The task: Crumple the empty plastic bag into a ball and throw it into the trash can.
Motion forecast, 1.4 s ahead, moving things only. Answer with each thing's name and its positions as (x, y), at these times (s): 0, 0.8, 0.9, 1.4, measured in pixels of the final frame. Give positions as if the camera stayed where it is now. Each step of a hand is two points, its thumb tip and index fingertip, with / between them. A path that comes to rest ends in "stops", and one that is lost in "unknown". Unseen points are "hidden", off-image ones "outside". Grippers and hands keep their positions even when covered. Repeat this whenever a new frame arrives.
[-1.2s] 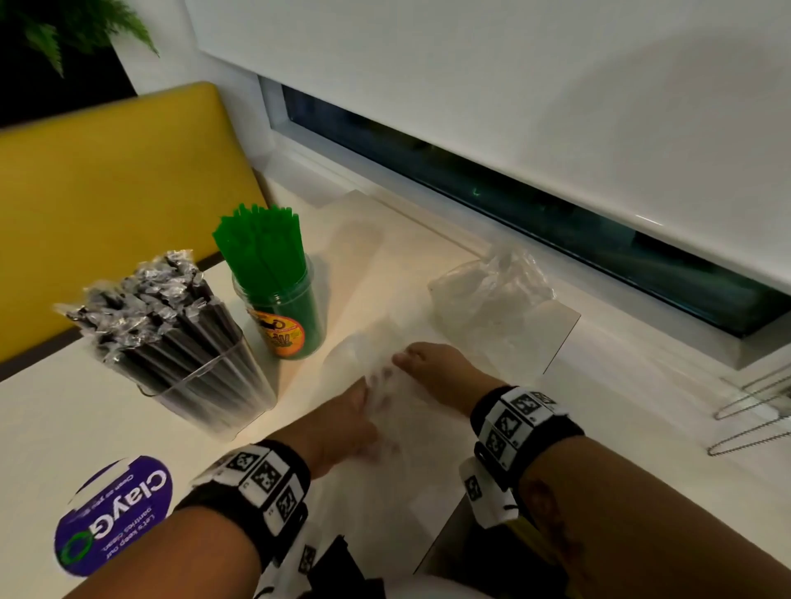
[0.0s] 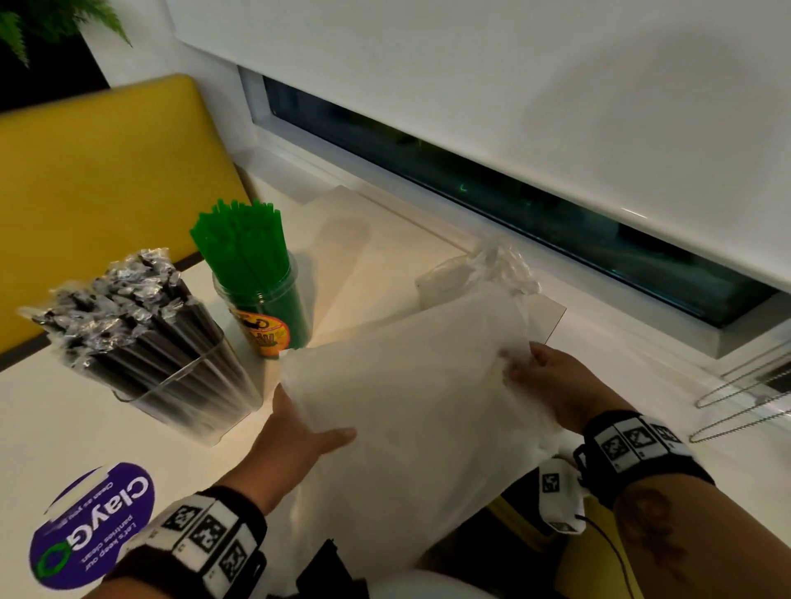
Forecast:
large translucent plastic bag: (414, 426) (385, 432) (374, 446) (404, 413)
left hand: (360, 432)/(314, 385) (294, 437)/(299, 423) (292, 443)/(305, 424) (380, 332)/(393, 341)
right hand: (511, 371)/(500, 355) (509, 234)/(498, 227) (391, 361)/(383, 323) (365, 451)/(381, 421)

